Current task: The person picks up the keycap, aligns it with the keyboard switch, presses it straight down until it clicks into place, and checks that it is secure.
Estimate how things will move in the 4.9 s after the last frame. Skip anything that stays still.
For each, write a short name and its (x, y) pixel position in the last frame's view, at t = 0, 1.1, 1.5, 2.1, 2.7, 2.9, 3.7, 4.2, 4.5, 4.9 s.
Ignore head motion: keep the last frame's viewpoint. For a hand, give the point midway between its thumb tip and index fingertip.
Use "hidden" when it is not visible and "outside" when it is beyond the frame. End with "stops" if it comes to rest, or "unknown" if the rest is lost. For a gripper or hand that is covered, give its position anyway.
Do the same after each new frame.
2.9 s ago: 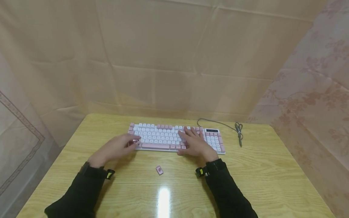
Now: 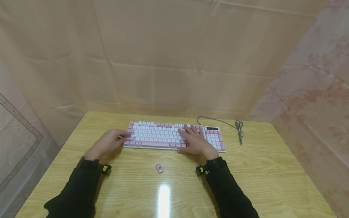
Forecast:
short pink keycap: (159, 168) (159, 168) (159, 168) (159, 168) (159, 168) (159, 168) (158, 170) (155, 166) (151, 158) (148, 156)
left hand: (130, 137) (130, 139) (131, 143) (132, 146) (138, 144) (154, 155) (159, 171) (156, 168) (155, 157) (149, 159)

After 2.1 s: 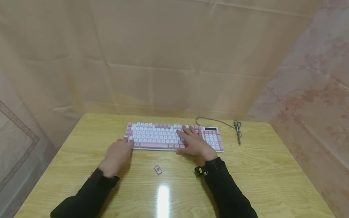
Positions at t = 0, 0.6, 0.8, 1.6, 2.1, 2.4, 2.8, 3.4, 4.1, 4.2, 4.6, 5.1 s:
short pink keycap: (158, 170) (158, 170) (158, 170) (157, 171) (153, 167) (149, 159) (147, 158) (142, 160) (142, 160) (144, 161) (144, 163) (139, 149)
left hand: (130, 148) (136, 146) (152, 156) (158, 172) (155, 169) (154, 159) (147, 160) (142, 162) (143, 161) (144, 163) (146, 165) (141, 151)

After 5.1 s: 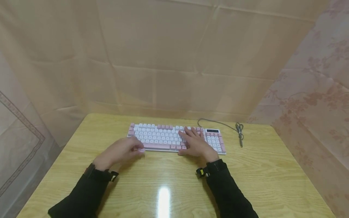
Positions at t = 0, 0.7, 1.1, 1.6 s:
short pink keycap: (141, 150) (131, 136) stops
left hand: (143, 152) (132, 137) stops

